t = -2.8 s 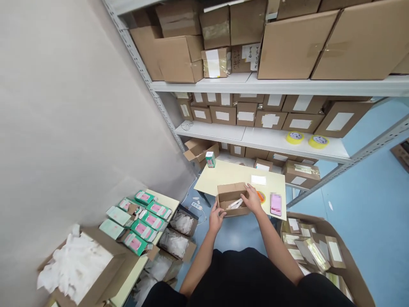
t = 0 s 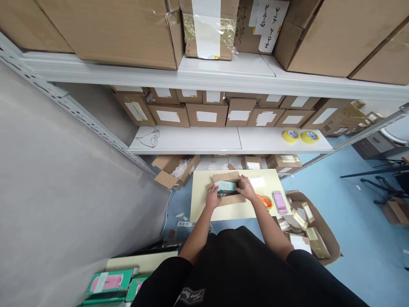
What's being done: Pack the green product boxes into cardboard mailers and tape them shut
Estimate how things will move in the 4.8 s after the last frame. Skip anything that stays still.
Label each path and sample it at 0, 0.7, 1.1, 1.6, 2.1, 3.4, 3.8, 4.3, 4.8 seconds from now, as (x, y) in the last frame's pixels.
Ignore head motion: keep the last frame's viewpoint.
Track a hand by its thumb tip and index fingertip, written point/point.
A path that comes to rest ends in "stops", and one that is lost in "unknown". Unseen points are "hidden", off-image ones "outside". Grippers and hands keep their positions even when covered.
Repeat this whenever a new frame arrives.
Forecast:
small cardboard mailer box: (229, 189) (230, 189) (231, 189) (232, 189) (231, 189) outside outside outside outside
green product box: (226, 187) (228, 188) (228, 187) (229, 189) (228, 189) outside outside outside outside
left hand: (221, 199)/(219, 186) (222, 187)/(218, 187) (221, 186)/(219, 187) (223, 196)/(220, 189) (225, 201)/(225, 200) outside outside outside outside
right hand: (237, 189)/(238, 176) (243, 191)/(242, 181) (245, 193)/(243, 183) (244, 189)/(242, 180) (242, 189)/(239, 179) outside outside outside outside

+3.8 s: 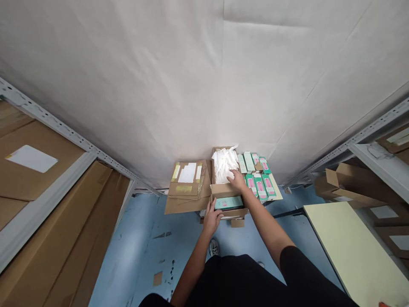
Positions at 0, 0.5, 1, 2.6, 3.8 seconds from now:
small cardboard mailer box: (228, 202) (224, 200) (232, 202) (366, 244) (371, 245)
green product box: (228, 203) (224, 200) (232, 201) (366, 244) (372, 246)
small white packet: hidden (227, 168) (242, 184) hidden hidden
left hand: (221, 215)/(223, 215) (218, 213)/(221, 213) (224, 213)/(226, 213) (351, 239)/(349, 238) (338, 229)/(357, 234)
right hand: (228, 177)/(228, 170) (226, 172)/(226, 170) (241, 187)/(240, 183) outside (378, 261)/(390, 268)

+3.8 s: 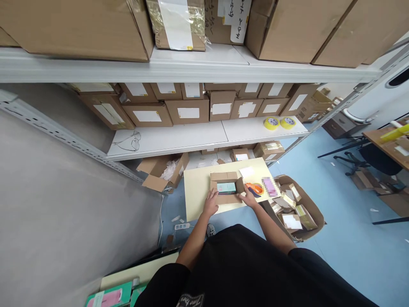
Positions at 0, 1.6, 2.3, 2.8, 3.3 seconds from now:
orange and blue tape dispenser: (254, 189) (249, 186) (249, 187) (232, 181) (233, 184)
left hand: (217, 205)/(219, 191) (211, 184)/(209, 186) (212, 186)/(210, 189) unknown
right hand: (236, 194)/(238, 185) (255, 187)/(255, 182) (251, 191)/(251, 188) (232, 188)/(231, 183) (234, 188)/(233, 185)

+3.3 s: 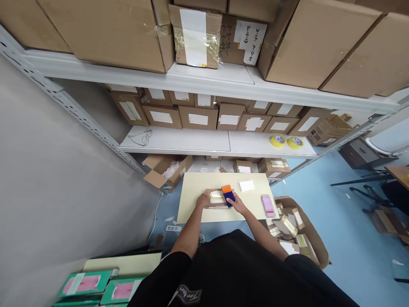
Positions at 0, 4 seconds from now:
right hand: (227, 199)/(228, 196) (232, 196)/(242, 196)

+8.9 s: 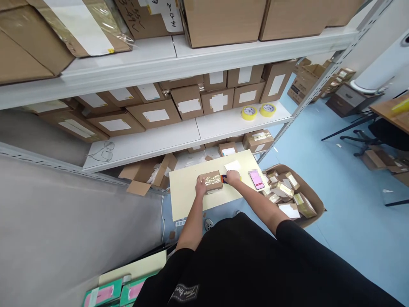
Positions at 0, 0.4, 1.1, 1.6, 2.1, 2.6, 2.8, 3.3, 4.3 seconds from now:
small cardboard mailer box: hidden (211, 182) (209, 182) (208, 178) (210, 169) stops
orange and blue tape dispenser: (226, 178) (236, 181) (240, 183) stops
right hand: (226, 179)/(229, 176) (239, 186)/(240, 183) (219, 178)/(216, 177) (216, 189)/(214, 188) (225, 176)/(224, 173) (235, 171)/(235, 165) (234, 173)/(231, 168) (240, 159)/(241, 161) (230, 159)/(229, 156)

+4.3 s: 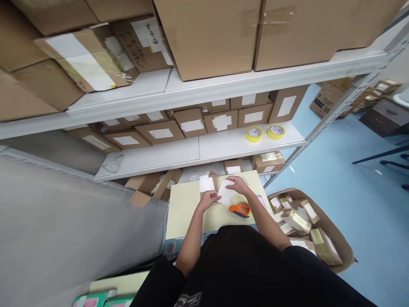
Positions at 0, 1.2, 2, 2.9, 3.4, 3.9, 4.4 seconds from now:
white adhesive label: (226, 192) (205, 184) (216, 191) (157, 191) (113, 221) (160, 198) (202, 193)
label backing paper: hidden hidden hidden (190, 188) (143, 193) hidden hidden
left hand: (221, 194)/(219, 196) (207, 191)/(207, 191) (217, 192)/(218, 191) (149, 198)/(155, 198) (111, 226)/(117, 225) (164, 212)/(163, 209) (198, 200)/(196, 201)
right hand: (225, 186)/(225, 182) (216, 193)/(216, 195) (221, 192)/(221, 194) (190, 189)/(195, 187) (144, 192)/(149, 189) (163, 204)/(168, 205) (203, 201)/(206, 199)

